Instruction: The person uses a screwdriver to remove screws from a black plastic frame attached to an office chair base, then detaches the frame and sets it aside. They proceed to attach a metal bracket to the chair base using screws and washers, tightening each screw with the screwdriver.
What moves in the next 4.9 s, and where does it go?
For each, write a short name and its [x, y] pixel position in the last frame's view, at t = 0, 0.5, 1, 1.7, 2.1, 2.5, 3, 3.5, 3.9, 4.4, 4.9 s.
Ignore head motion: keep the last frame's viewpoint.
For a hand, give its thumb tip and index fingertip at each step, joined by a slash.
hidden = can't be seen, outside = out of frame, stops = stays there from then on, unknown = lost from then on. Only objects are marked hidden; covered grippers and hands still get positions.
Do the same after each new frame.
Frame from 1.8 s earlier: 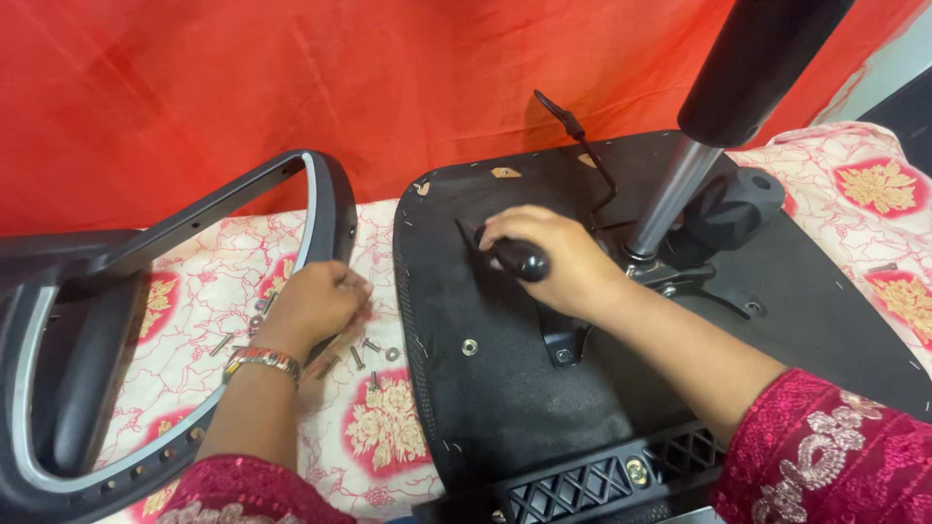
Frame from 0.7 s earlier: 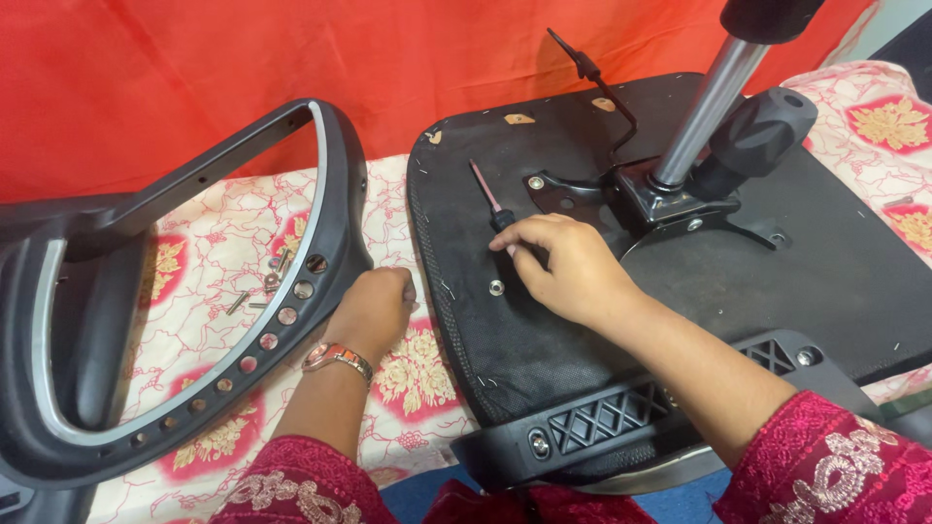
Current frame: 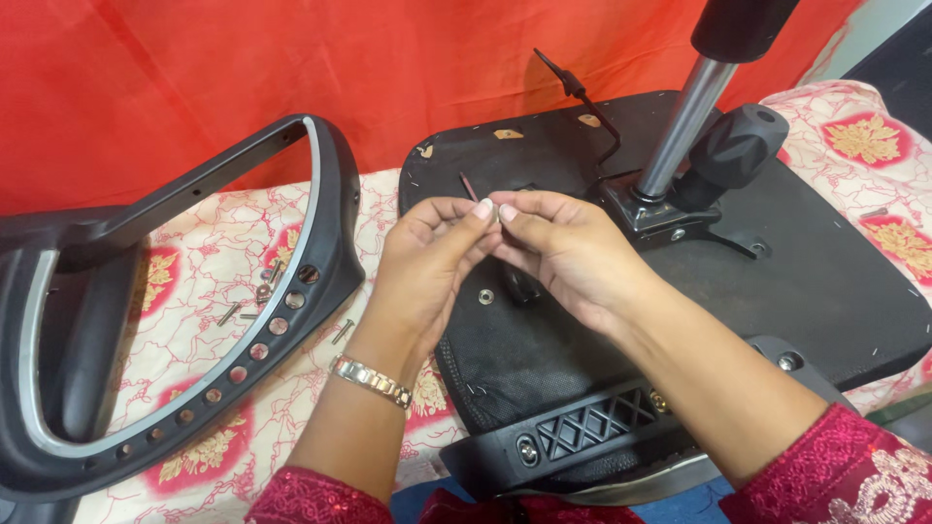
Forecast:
black-handled screwdriver: [510, 277] [510, 277] [510, 277] [510, 277] [510, 277] [494, 235] [488, 231] stops
silver screw: [492, 214] [510, 214] [531, 210] [564, 202] [570, 230] [585, 287] [574, 300] stops
small metal washer: [495, 211] [505, 211] [529, 209] [564, 202] [570, 230] [584, 288] [573, 301] [576, 293] [575, 295] hidden hidden
left hand: [476, 212]/[475, 213] [492, 211]/[498, 209] [517, 215]/[529, 208] [559, 218]/[560, 200] [565, 232]/[565, 222] [535, 302]/[531, 282] [542, 319]/[546, 298] [543, 321]/[562, 297] [542, 320]/[563, 297] [542, 321]/[558, 297] [525, 302]/[515, 250]
right hand: [510, 211]/[491, 203] [533, 211]/[539, 189] [548, 204]/[559, 190] [586, 196]/[572, 191] [589, 227]/[572, 215] [591, 280]/[582, 277] [575, 298]/[573, 294] [581, 287]/[577, 282] [585, 297]/[581, 286] [579, 302]/[588, 287] [572, 304]/[584, 288]

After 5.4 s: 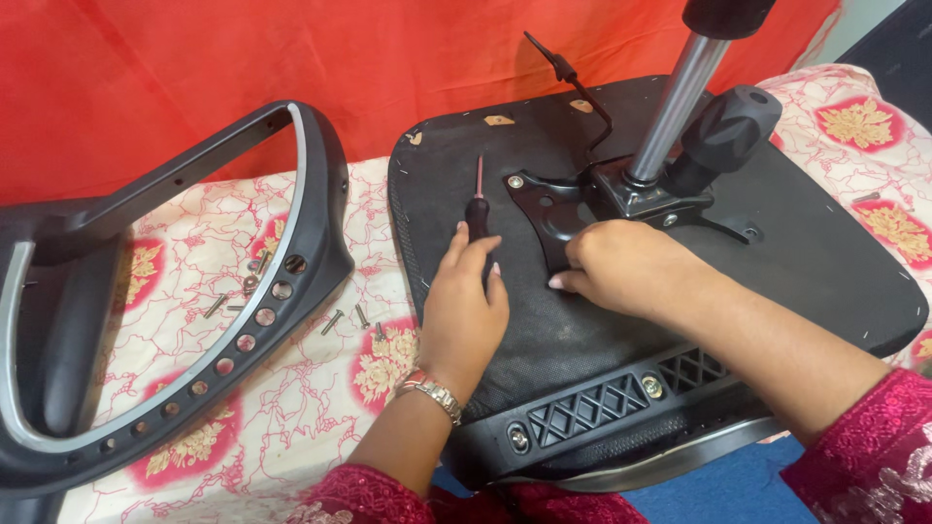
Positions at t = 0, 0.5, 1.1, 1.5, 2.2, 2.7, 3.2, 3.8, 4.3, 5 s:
black-handled screwdriver: [478, 218] [562, 190] [671, 166] [674, 169] [641, 164] [649, 169] [648, 173] [641, 171] [650, 169] [652, 173]
left hand: [494, 269]/[490, 235] [578, 218]/[541, 161] [562, 287]/[562, 271] [560, 289]/[564, 271] [561, 291]/[546, 251] stops
right hand: [559, 289]/[589, 274] [545, 213]/[539, 160] [664, 136]/[673, 131] [660, 146]/[674, 140] [598, 191]/[627, 145] [600, 198]/[635, 154] [599, 207]/[642, 161] [597, 198]/[629, 147] [599, 193]/[638, 155] [597, 192]/[640, 157]

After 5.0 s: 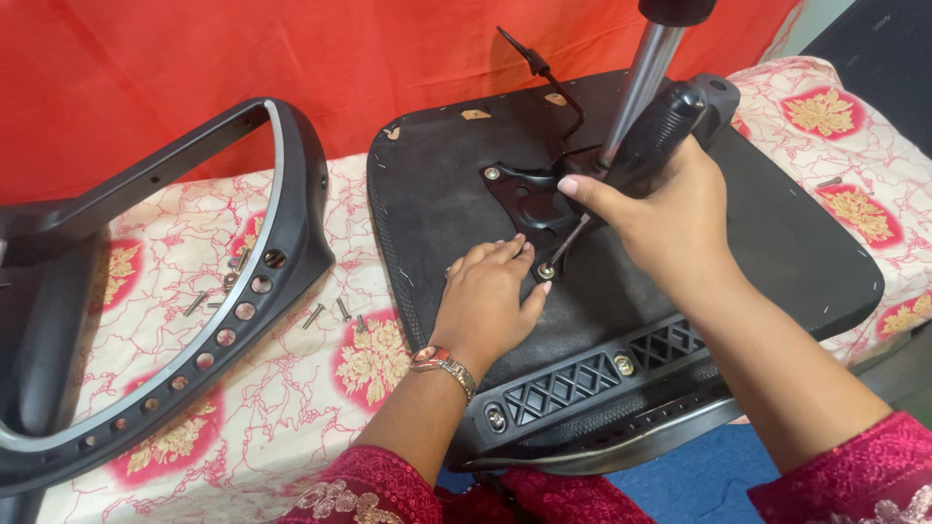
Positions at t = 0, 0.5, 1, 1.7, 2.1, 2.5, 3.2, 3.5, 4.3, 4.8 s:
black-handled screwdriver: [626, 164] [616, 165] [633, 169] [642, 168] [600, 162] [596, 166] [584, 164] [591, 168] stops
left hand: [543, 289]/[529, 246] [539, 289]/[527, 248] [542, 291]/[529, 246] [544, 291]/[530, 248] [557, 267]/[542, 222] [628, 122]/[602, 80] [616, 94]/[619, 75] [629, 100]/[626, 92] [636, 91]/[633, 95] [625, 89]/[616, 63]
right hand: [574, 184]/[614, 150] [579, 192]/[595, 140] [583, 194]/[619, 149] [577, 193]/[614, 158] [560, 200]/[590, 152] [567, 205]/[579, 157] [558, 202]/[570, 155] [564, 205]/[580, 147] [568, 213]/[576, 157] [561, 217]/[566, 154]

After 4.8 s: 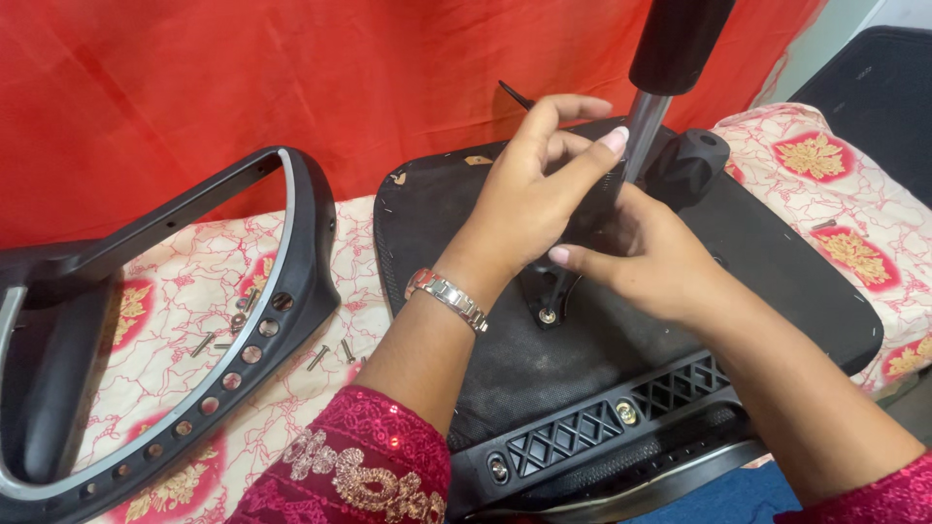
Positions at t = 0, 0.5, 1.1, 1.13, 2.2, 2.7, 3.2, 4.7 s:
black-handled screwdriver: [588, 213] [610, 223] [609, 212] [610, 210] [603, 212] [594, 209] [597, 211] [609, 212]
left hand: [613, 144]/[606, 119] [542, 321]/[538, 292] [544, 324]/[541, 308] stops
right hand: [559, 257]/[563, 198] [580, 255]/[587, 218] [581, 248]/[609, 210] [579, 248]/[602, 206] [581, 244]/[590, 190] [559, 243]/[577, 192] [566, 245]/[575, 191] [576, 243]/[588, 194]

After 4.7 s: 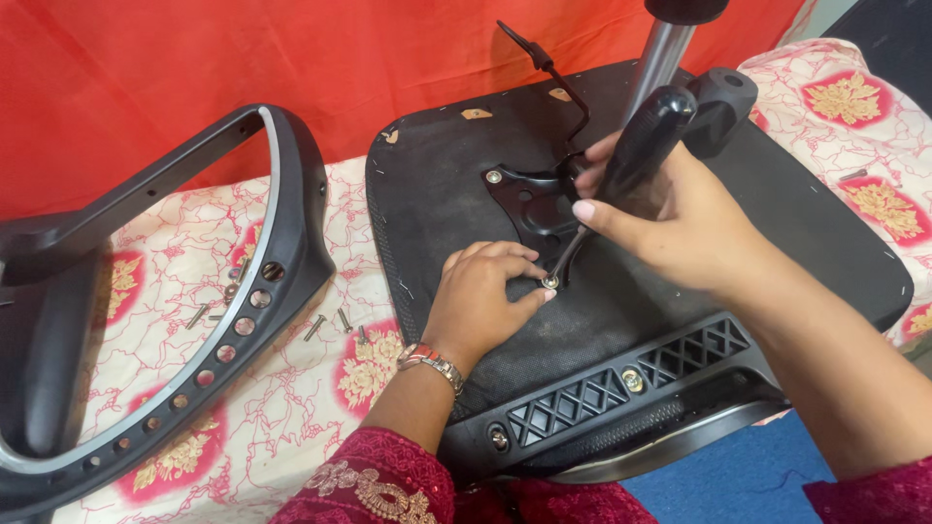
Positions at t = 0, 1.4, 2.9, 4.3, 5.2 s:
black-handled screwdriver: [619, 175] [634, 177] [481, 254] stops
silver screw: [363, 335] [363, 335] [366, 308] [472, 243] [613, 216]
small metal washer: hidden hidden [451, 293] [478, 242] [601, 218]
left hand: [546, 296]/[540, 280] [548, 299]/[544, 283] [366, 321]/[366, 309] [463, 241]/[466, 239] [595, 228]/[588, 220]
right hand: [583, 210]/[597, 155] [583, 210]/[616, 179] [457, 303]/[449, 286] [478, 238]/[470, 234] [617, 210]/[598, 212]

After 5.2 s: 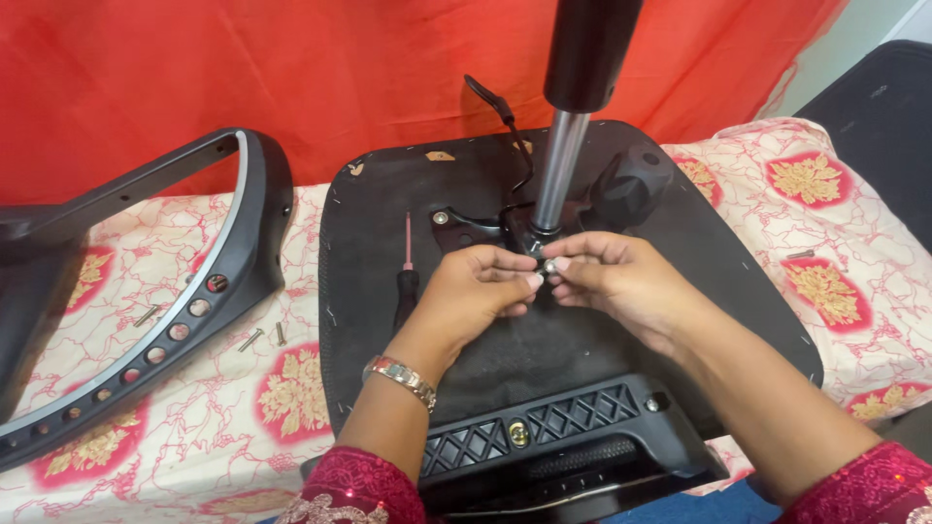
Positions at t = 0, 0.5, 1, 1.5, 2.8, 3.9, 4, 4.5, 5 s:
black-handled screwdriver: [408, 284] [408, 284] [408, 284] [408, 284] [408, 284] [408, 284] [408, 284] [394, 295] [575, 232]
silver screw: [546, 269] [665, 266] [659, 274] [656, 274] hidden hidden hidden [665, 275] [665, 275]
small metal washer: [549, 266] [666, 264] [660, 273] [656, 274] hidden hidden hidden [665, 276] [665, 276]
left hand: [537, 277]/[537, 267] [629, 294]/[638, 277] [613, 279]/[622, 278] [617, 278]/[625, 272] [614, 278]/[624, 275] [552, 213]/[533, 234] [489, 198]/[476, 222] [399, 261]/[378, 246] [524, 198]/[514, 190]
right hand: [565, 261]/[550, 259] [674, 264]/[655, 264] [668, 273]/[650, 272] [659, 272]/[647, 273] [639, 267]/[667, 287] [641, 269]/[666, 289] [639, 268]/[671, 300] [659, 251]/[684, 286] [654, 273]/[626, 272]

